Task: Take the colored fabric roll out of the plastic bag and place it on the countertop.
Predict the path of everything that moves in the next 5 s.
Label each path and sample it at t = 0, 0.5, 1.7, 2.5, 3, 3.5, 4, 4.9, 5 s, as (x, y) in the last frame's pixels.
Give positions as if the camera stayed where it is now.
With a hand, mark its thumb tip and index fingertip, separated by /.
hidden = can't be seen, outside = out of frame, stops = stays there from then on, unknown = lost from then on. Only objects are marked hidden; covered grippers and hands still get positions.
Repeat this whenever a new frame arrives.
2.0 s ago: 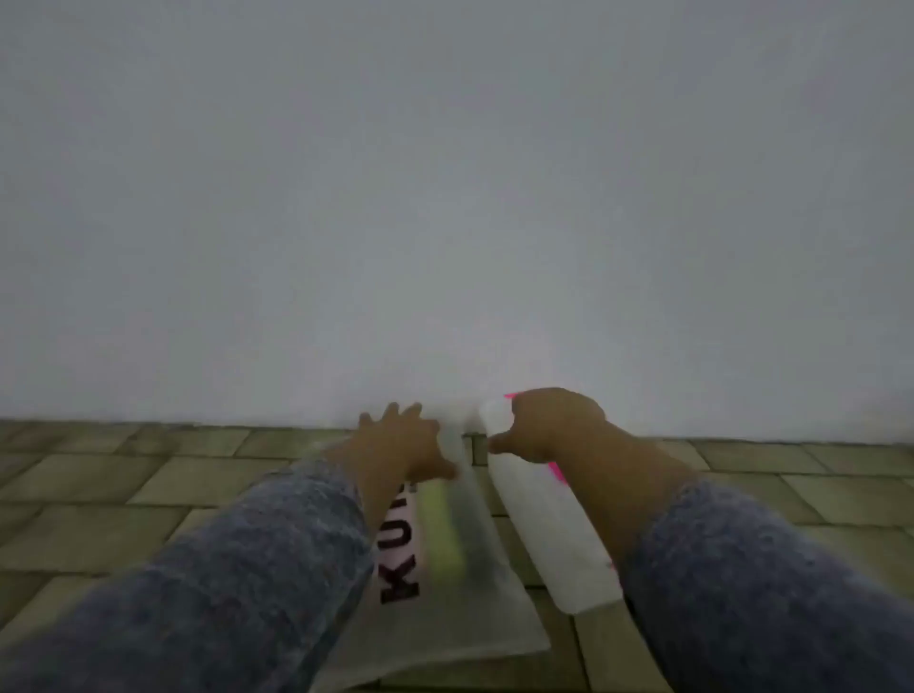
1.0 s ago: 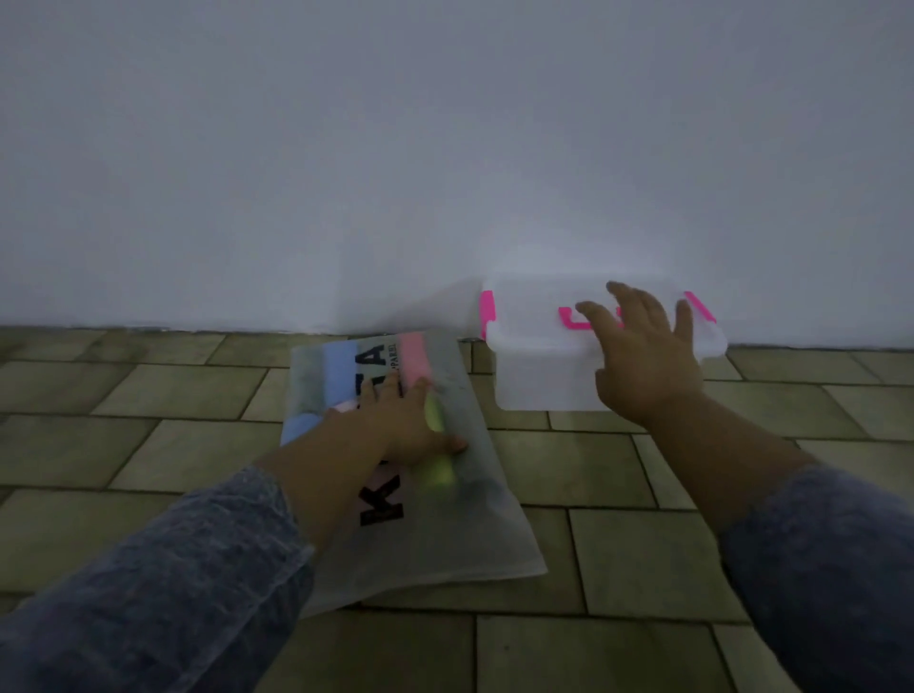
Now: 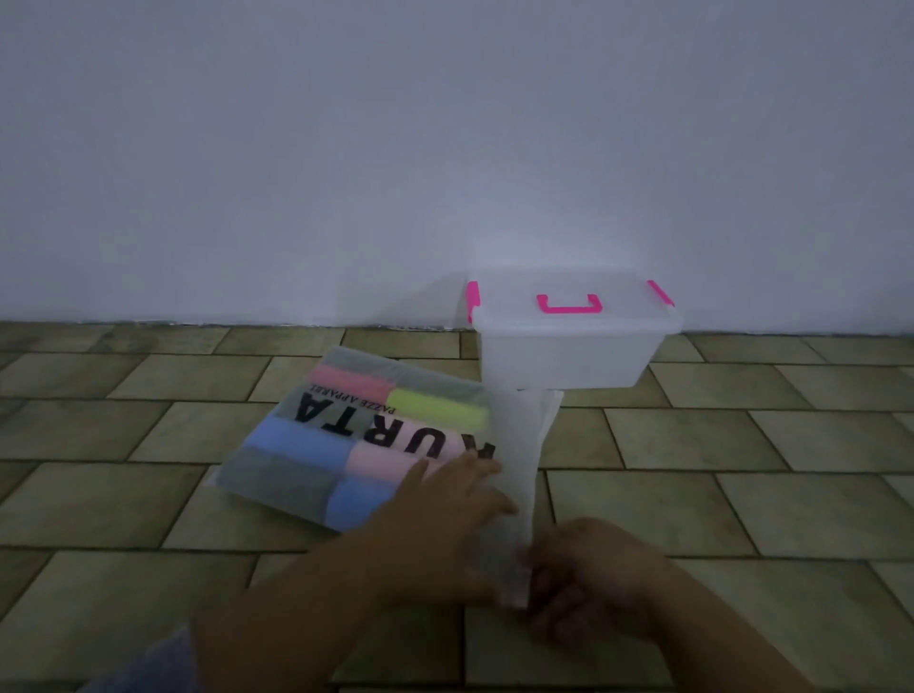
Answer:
translucent plastic bag with black lettering: (388, 450) (388, 449) (378, 430) (388, 454) (398, 450) (377, 443) (386, 449) stops
light pink fabric roll: (421, 440) (421, 440) (421, 440) (421, 440) (421, 440) (462, 444) (466, 427) (503, 378) (503, 378)
yellow-green fabric roll: (436, 409) (436, 409) (436, 409) (436, 409) (436, 409) (436, 409) (436, 409) (464, 414) (462, 414)
left hand: (511, 593)/(522, 504) (525, 583)/(514, 564) (550, 453)/(497, 464) (447, 398)/(451, 407) (472, 482)/(471, 397) (460, 494)/(435, 405) (460, 490)/(431, 398) (471, 473)/(450, 387) (469, 473)/(450, 387)
right hand: (517, 564)/(520, 583) (519, 547)/(517, 585) (503, 503)/(492, 507) (526, 510)/(524, 520) (477, 510)/(469, 497) (465, 440)/(465, 446) (486, 431)/(495, 407) (484, 441)/(485, 440) (483, 440)/(481, 437)

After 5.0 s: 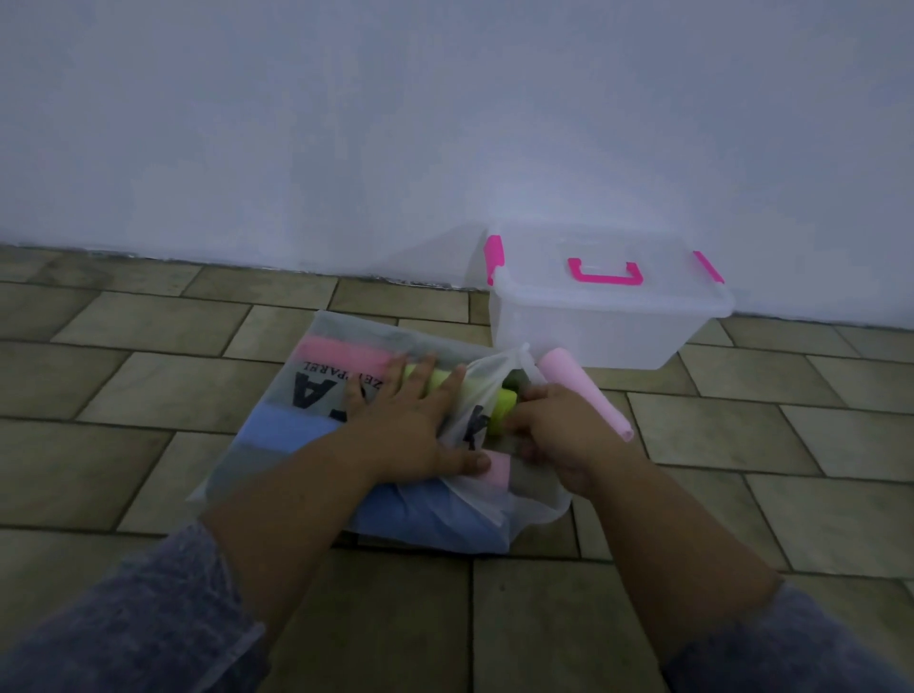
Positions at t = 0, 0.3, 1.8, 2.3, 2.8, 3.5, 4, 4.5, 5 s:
yellow-green fabric roll: (486, 400) (483, 411) (623, 447) stops
dark green fabric roll: (514, 380) (514, 380) (498, 421) (560, 396) (631, 403) (675, 453) stops
light pink fabric roll: (490, 469) (490, 469) (490, 469) (490, 469) (490, 469) (518, 461) (637, 375) (656, 385) (656, 385)
blue fabric roll: (428, 517) (428, 517) (428, 517) (428, 517) (428, 517) (428, 517) (428, 517) (428, 517) (485, 482)
left hand: (484, 464)/(462, 359) (484, 463)/(462, 360) (464, 447)/(468, 365) (466, 443)/(455, 361) (451, 497)/(454, 385) (462, 494)/(444, 378) (440, 540)/(442, 394) (491, 475)/(452, 335) (470, 504)/(453, 388)
right hand: (499, 424)/(495, 419) (475, 437)/(485, 415) (495, 435)/(499, 394) (599, 405)/(594, 367) (645, 424)/(674, 408) (520, 459)/(534, 439) (624, 421)/(658, 388) (481, 542)/(458, 510) (489, 485)/(472, 438)

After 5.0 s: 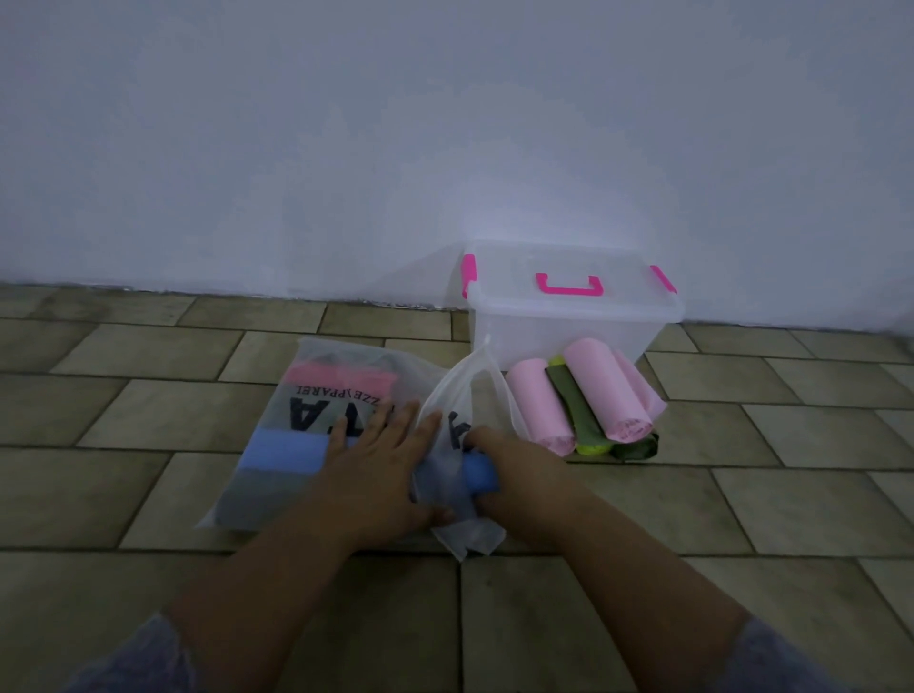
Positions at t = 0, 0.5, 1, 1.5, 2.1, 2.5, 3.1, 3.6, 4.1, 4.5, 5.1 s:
translucent plastic bag with black lettering: (364, 440) (375, 438) (373, 452) (385, 438) (438, 395) (326, 426) (318, 443) (318, 441) (321, 440) (328, 443) (322, 437)
blue fabric roll: (464, 476) (536, 394) (552, 397) stops
dark green fabric roll: hidden hidden hidden hidden hidden (447, 454) (451, 455) (440, 457) (442, 462) (595, 476) (624, 526)
left hand: (455, 505)/(436, 398) (471, 500)/(444, 400) (407, 399)/(367, 350) (286, 373)/(293, 381) (390, 158)/(385, 188) (466, 390)/(436, 321) (411, 430)/(398, 382) (396, 426)/(383, 382) (399, 430)/(387, 397) (397, 428)/(385, 394) (430, 424)/(432, 382)
right hand: (472, 487)/(455, 444) (564, 420)/(578, 382) (464, 484)/(492, 415) (473, 533)/(518, 455) (488, 531)/(547, 455) (488, 527)/(546, 466) (458, 471)/(468, 428) (446, 478)/(476, 451) (443, 466)/(461, 441) (638, 502)/(664, 482) (639, 520)/(664, 481)

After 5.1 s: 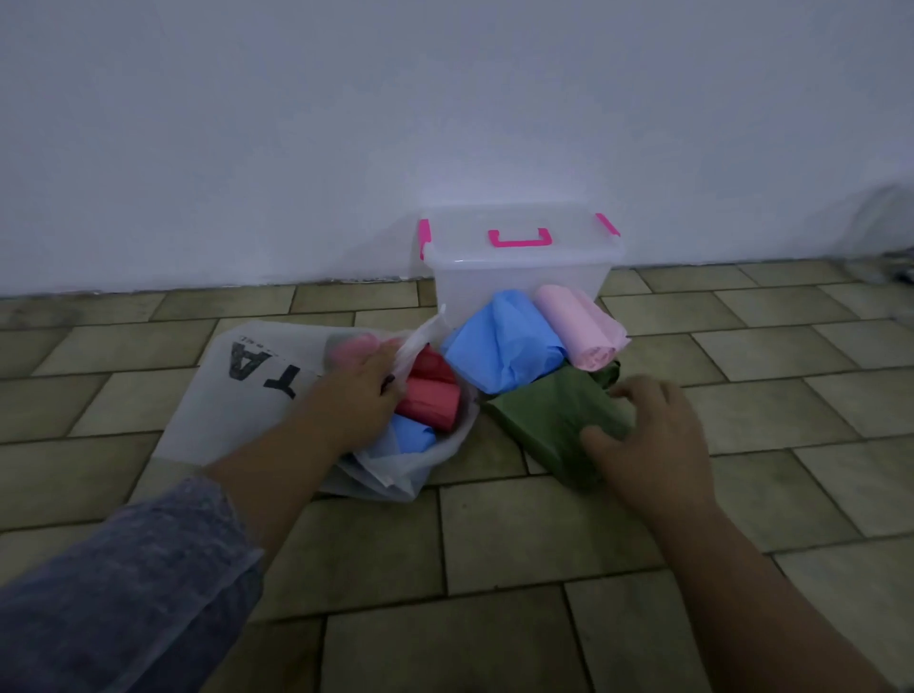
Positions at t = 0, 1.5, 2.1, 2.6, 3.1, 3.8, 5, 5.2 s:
translucent plastic bag with black lettering: (300, 400) (294, 421) (280, 422) (287, 420) (306, 434) (334, 332) (285, 367) (283, 368)
dark green fabric roll: (560, 421) (602, 419) stops
red fabric roll: (424, 393) (491, 428) (566, 429) stops
blue fabric roll: (408, 436) (408, 436) (397, 454) (512, 412) (470, 429) (489, 476) stops
left hand: (400, 378)/(399, 341) (421, 494)/(376, 376) (406, 492)/(358, 380) (410, 483)/(357, 373) (335, 379)/(276, 332) (305, 143)/(318, 123) (370, 416)/(337, 373) (369, 415)/(336, 375)
right hand: (590, 432)/(610, 396) (509, 448)/(527, 427) (404, 454)/(407, 426) (554, 437)/(567, 402) (432, 483)/(453, 414) (441, 506)/(458, 434) (392, 438)/(433, 377) (433, 420)/(448, 367)

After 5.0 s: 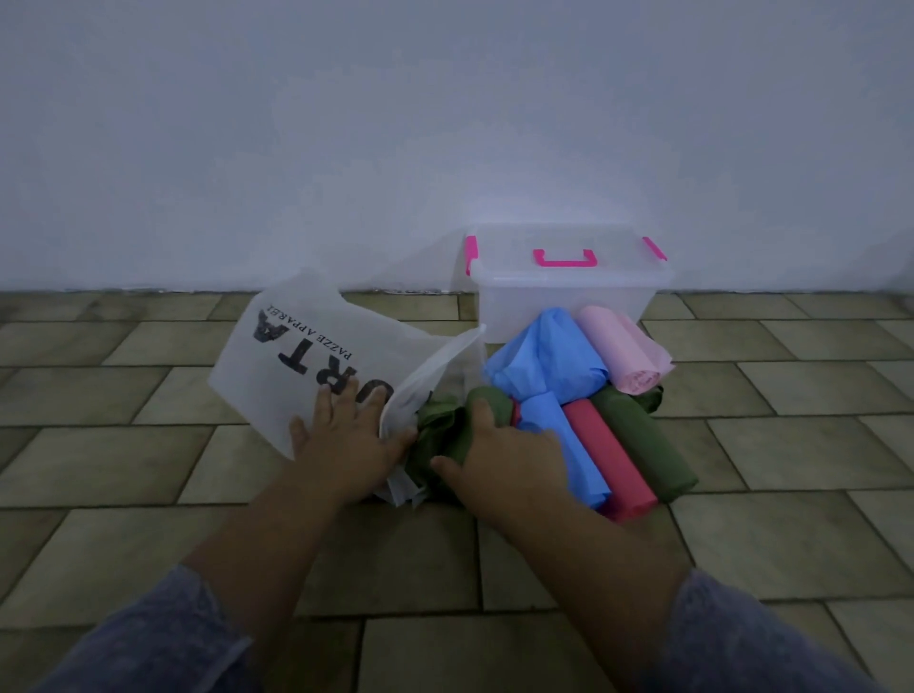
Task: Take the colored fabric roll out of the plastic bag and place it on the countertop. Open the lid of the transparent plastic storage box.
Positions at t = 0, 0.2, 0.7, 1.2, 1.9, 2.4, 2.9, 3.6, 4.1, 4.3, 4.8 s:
translucent plastic bag with black lettering: (336, 372) (334, 372) (333, 375) (335, 379) (322, 373) (311, 351) (294, 340) stops
transparent storage box with pink latches: (564, 293) (564, 293) (564, 293) (564, 293) (564, 293) (564, 293) (564, 293) (556, 293) (541, 288) (536, 285) (556, 278)
transparent lid with pink handle: (566, 256) (566, 256) (566, 256) (566, 256) (566, 256) (566, 256) (566, 256) (559, 256) (542, 249) (542, 245) (600, 211)
crumpled dark green fabric roll: (454, 433) (455, 439) (470, 434) (581, 326) (580, 343) stops
dark green fabric roll: hidden hidden hidden (423, 441) (421, 420) (468, 383) stops
left hand: (413, 424)/(381, 380) (413, 423)/(379, 382) (407, 426)/(377, 383) (410, 424)/(377, 383) (374, 405)/(347, 382) (382, 306)/(374, 324) (456, 209)/(430, 197) (447, 245)/(434, 237) (500, 250)/(448, 218) (510, 286)/(449, 208) (513, 280)/(455, 210)
right hand: (435, 448)/(476, 390) (476, 433)/(492, 381) (493, 449)/(506, 373) (568, 355)/(593, 314) (438, 429)/(434, 399) (476, 434)/(483, 415) (566, 247)/(575, 231) (606, 258)/(638, 241) (609, 229)/(619, 241) (583, 290)/(580, 268) (648, 248)/(647, 236)

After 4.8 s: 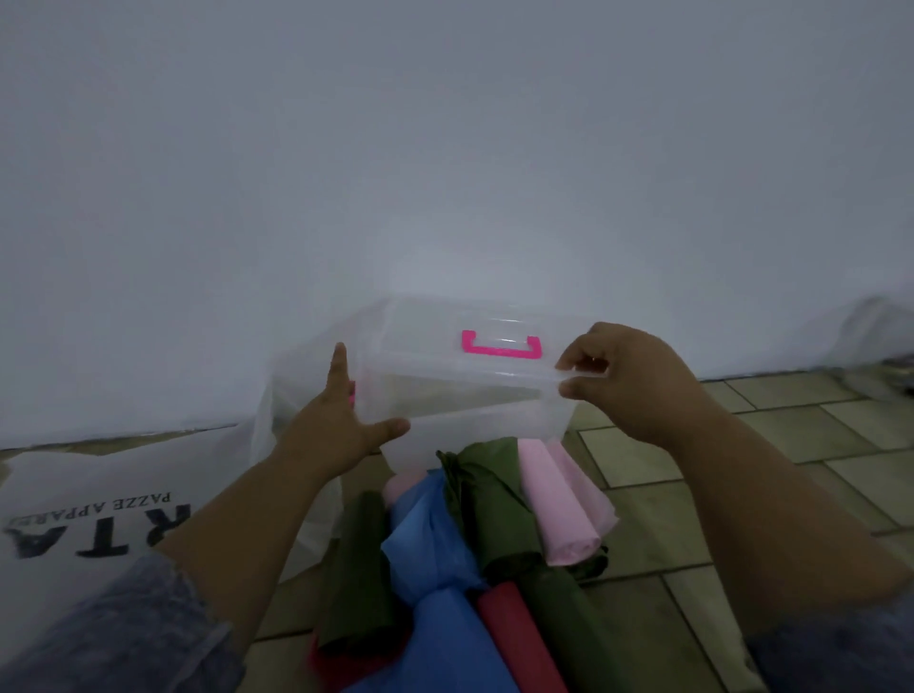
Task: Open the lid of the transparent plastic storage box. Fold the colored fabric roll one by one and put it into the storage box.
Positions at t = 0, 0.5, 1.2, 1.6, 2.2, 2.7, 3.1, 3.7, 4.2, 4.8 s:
transparent storage box with pink latches: (464, 412) (445, 406) (420, 408) stops
transparent lid with pink handle: (497, 343) (547, 338) (630, 461) (604, 459) (622, 497) stops
blue fabric roll: (450, 646) (450, 646) (450, 646) (450, 646) (431, 653) (401, 566) (315, 638) (321, 681) outside outside
left hand: (410, 422)/(340, 340) (382, 432)/(383, 410) (326, 441)/(339, 407) outside/(260, 609) outside/(270, 612) (236, 623)/(337, 686) (37, 531)/(146, 524) (271, 648)/(299, 637) (295, 679)/(301, 645) outside
right hand: (558, 382)/(555, 368) (599, 396)/(607, 385) (582, 471)/(585, 466) (599, 457)/(589, 444) (423, 668)/(471, 583) (356, 608)/(362, 557) outside outside outside outside

